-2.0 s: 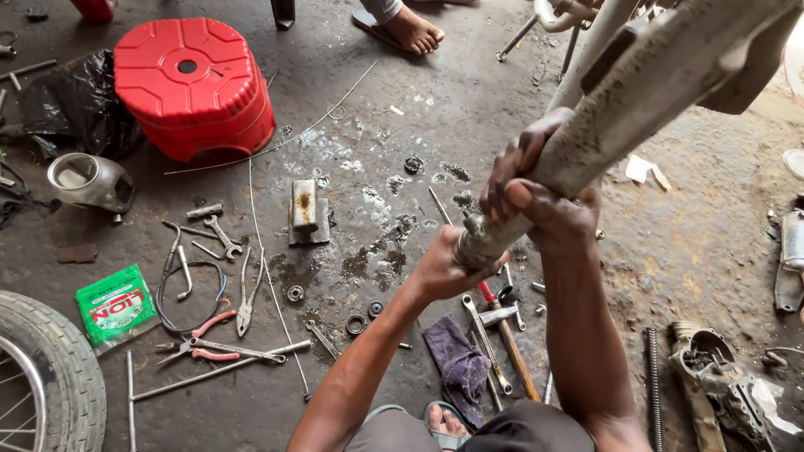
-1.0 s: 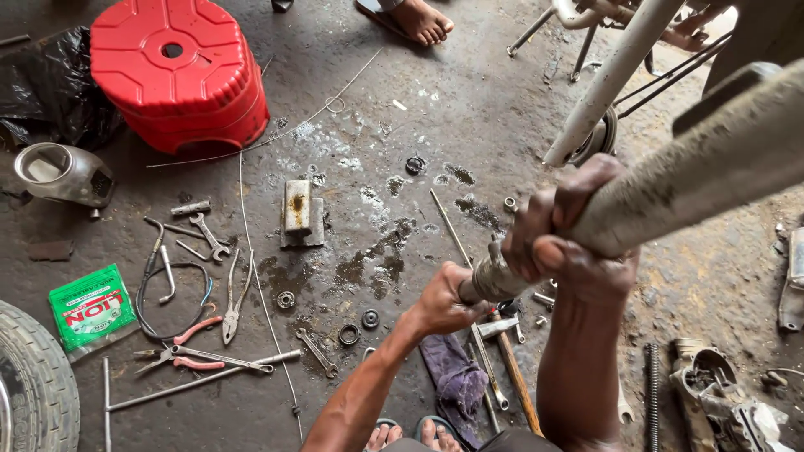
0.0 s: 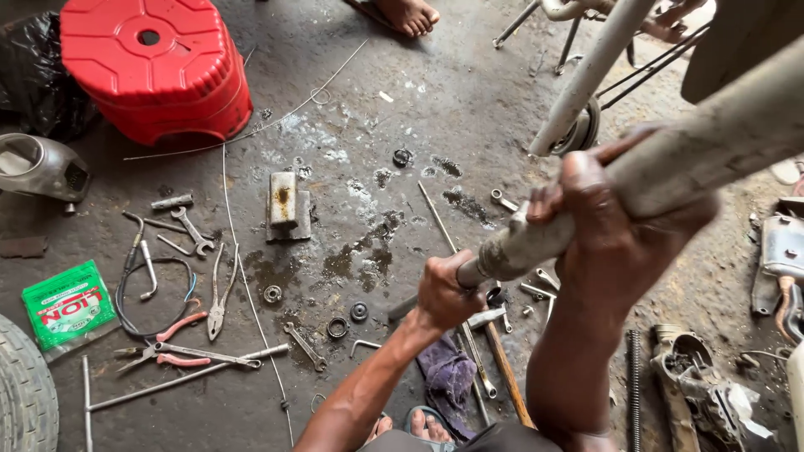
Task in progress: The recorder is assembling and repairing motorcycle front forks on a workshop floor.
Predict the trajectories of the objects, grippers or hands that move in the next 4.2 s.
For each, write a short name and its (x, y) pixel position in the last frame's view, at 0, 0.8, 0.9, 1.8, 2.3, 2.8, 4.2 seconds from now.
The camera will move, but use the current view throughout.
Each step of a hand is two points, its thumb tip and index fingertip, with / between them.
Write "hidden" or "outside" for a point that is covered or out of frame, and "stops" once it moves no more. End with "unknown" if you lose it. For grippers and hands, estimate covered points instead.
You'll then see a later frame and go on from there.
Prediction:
grey motorcycle fork leg: (641, 176) (621, 222) (619, 224) (543, 275) (551, 284) (550, 287) (464, 166)
left hand: (482, 281)/(481, 276) (483, 292)/(486, 283) (485, 292)/(483, 283) (428, 321)/(421, 322) (425, 319)/(419, 322) (424, 318)/(418, 320) (539, 185)/(509, 161)
right hand: (580, 163)/(612, 152) (536, 241)/(566, 218) (535, 227)/(577, 209) (583, 231)/(592, 206) (598, 228)/(612, 216) (581, 225)/(606, 218) (422, 286)/(483, 207)

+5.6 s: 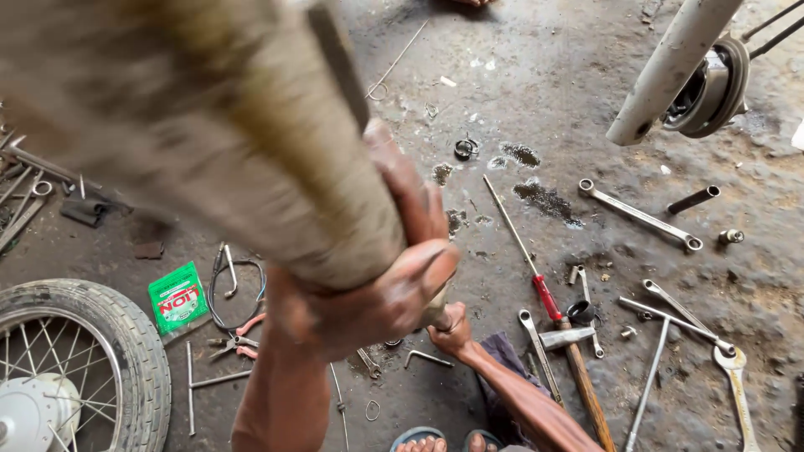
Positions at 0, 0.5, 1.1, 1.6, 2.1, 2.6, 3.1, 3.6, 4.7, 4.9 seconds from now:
grey motorcycle fork leg: (308, 188) (247, 147) (324, 297) (249, 185) (250, 155) (405, 264) (329, 155) (346, 222) (412, 180) (386, 199)
purple rag: (500, 364) (500, 364) (500, 364) (500, 364) (500, 364) (502, 376) (432, 311) hidden (432, 328) (432, 329)
left hand: (413, 204)/(395, 160) (325, 188)/(370, 160) (288, 256)/(333, 241) (360, 315)/(358, 259) (266, 126)/(304, 124) (419, 211)/(410, 175) (460, 269)/(435, 212) (501, 305)/(475, 244) (529, 247)/(493, 228) (521, 309)/(498, 271)
right hand: (431, 320)/(440, 327) (417, 314)/(432, 312) (426, 326)/(433, 329) (398, 338)/(407, 329) (397, 324)/(413, 299) (502, 384)/(502, 360) (402, 304)/(418, 288) (421, 324)/(419, 307) (414, 324)/(413, 313) (414, 330)/(413, 316)

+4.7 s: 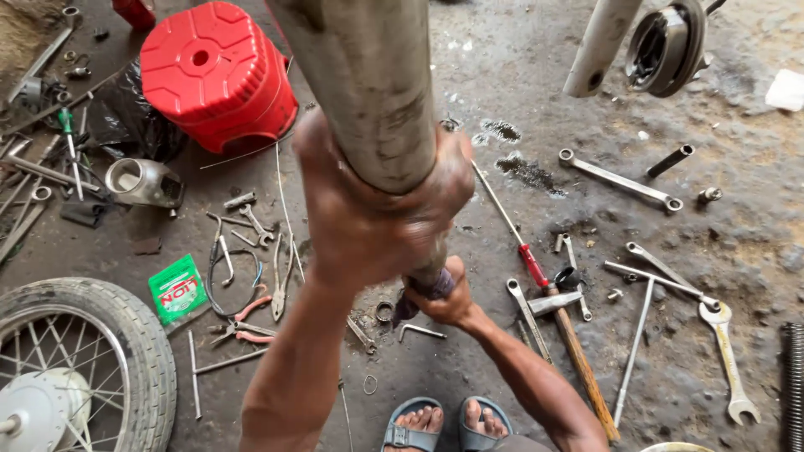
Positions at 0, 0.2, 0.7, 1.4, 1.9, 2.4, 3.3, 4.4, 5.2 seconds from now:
grey motorcycle fork leg: (383, 132) (360, 151) (376, 136) (379, 159) (384, 158) (402, 162) (360, 168) (419, 204) (326, 172)
purple rag: (425, 289) (425, 290) (427, 283) (426, 291) (430, 291) (398, 306) (368, 335) (376, 326) (388, 320)
left hand: (462, 145)/(428, 130) (458, 200)/(434, 168) (448, 137)/(419, 117) (431, 232)/(431, 203) (454, 193)/(433, 174) (447, 248)/(444, 203) (394, 200)/(377, 201) (417, 311)/(435, 258) (350, 247)/(308, 197)
right hand: (409, 289)/(408, 278) (409, 294)/(408, 281) (412, 288)/(411, 281) (405, 293)/(408, 288) (412, 289)/(416, 289) (397, 297)/(393, 270) (370, 302)/(370, 277) (389, 299)/(390, 289) (377, 304)/(384, 296)

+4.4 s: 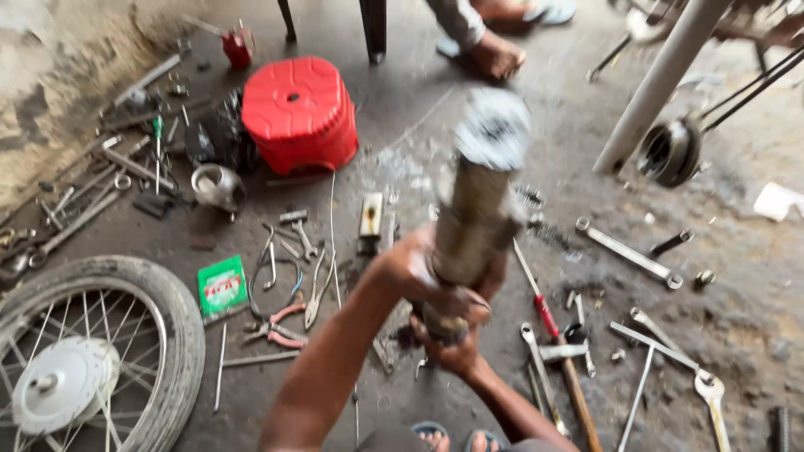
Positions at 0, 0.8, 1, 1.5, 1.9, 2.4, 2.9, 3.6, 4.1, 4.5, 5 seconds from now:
grey motorcycle fork leg: (467, 239) (403, 199) (279, 209) (299, 226) (345, 238) (375, 183) (354, 199) (399, 207) (351, 255) (312, 314) (302, 309)
purple rag: (421, 334) (423, 335) (416, 335) (478, 332) (543, 313) (493, 307) (423, 297) (442, 294) (418, 315) (398, 332) (387, 331)
left hand: (476, 312)/(492, 274) (476, 230)/(449, 195) (360, 230)/(344, 190) (359, 238)/(344, 226) (420, 255)/(411, 227) (423, 213)/(419, 201) (422, 224)/(421, 210) (437, 264)/(463, 251) (423, 297)/(437, 239) (399, 329)/(381, 314) (377, 315)/(369, 302)
right hand: (415, 326)/(418, 316) (399, 332)/(407, 325) (394, 337)/(405, 328) (486, 329)/(493, 315) (539, 310)/(558, 314) (509, 306)/(491, 299) (407, 310)/(415, 274) (437, 327)/(412, 252) (225, 312)/(200, 234) (362, 343)/(354, 289) (364, 353)/(354, 313)

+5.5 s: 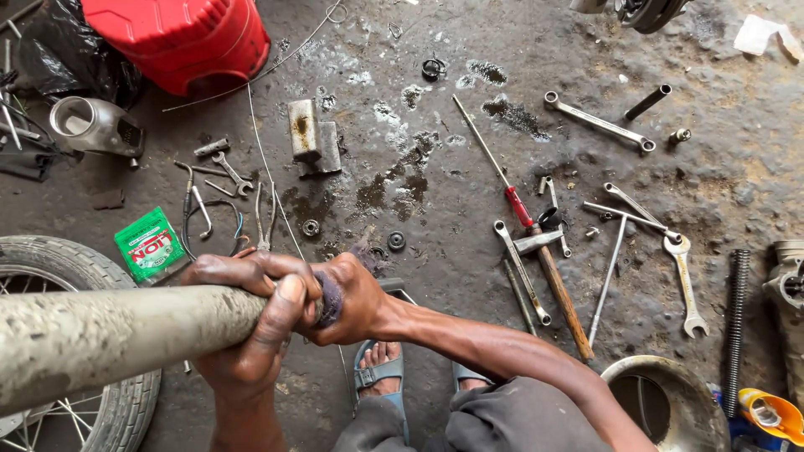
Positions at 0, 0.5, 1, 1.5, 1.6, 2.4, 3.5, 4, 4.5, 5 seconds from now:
grey motorcycle fork leg: (201, 320) (243, 206) (365, 150) (491, 144) (486, 145) (397, 166) (356, 150) (404, 131) (428, 130) (411, 129)
purple rag: (329, 298) (374, 258) (501, 202) (448, 243) (448, 248) (432, 290) stops
wooden-handled hammer: (562, 293) (562, 293) (562, 293) (562, 293) (562, 293) (562, 293) (490, 313) (477, 314) (490, 311) (483, 308)
left hand: (294, 286)/(264, 285) (387, 277)/(345, 220) (428, 224)/(412, 220) (444, 248)/(443, 257) (443, 253)/(443, 261) (446, 247)/(437, 229) (411, 223)/(401, 232) (422, 214)/(414, 228) (429, 213)/(418, 217) (426, 204)/(413, 203)
right hand: (300, 314)/(271, 272) (340, 298)/(334, 261) (438, 282)/(465, 182) (380, 254)/(397, 234) (378, 263)/(391, 242) (510, 281)/(535, 249) (477, 303)/(469, 249) (463, 309)/(454, 240) (478, 310)/(466, 243) (472, 308)/(459, 243)

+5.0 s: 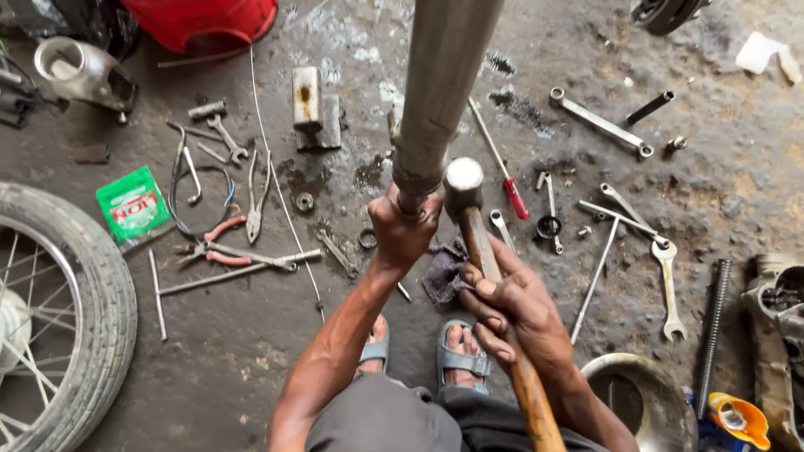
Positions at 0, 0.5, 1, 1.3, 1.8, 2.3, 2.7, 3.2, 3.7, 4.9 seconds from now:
grey motorcycle fork leg: (430, 113) (453, 114) (464, 119) (453, 114) (462, 113) (464, 110) (464, 111) (483, 107) (479, 108) (443, 111)
right hand: (484, 294)/(470, 231) (496, 293)/(485, 227) (498, 295)/(486, 231) (493, 297)/(483, 230) (493, 301)/(481, 231) (492, 302)/(481, 235) (498, 299)/(487, 232) (490, 302)/(482, 231) (499, 306)/(495, 226) (474, 301)/(470, 223)

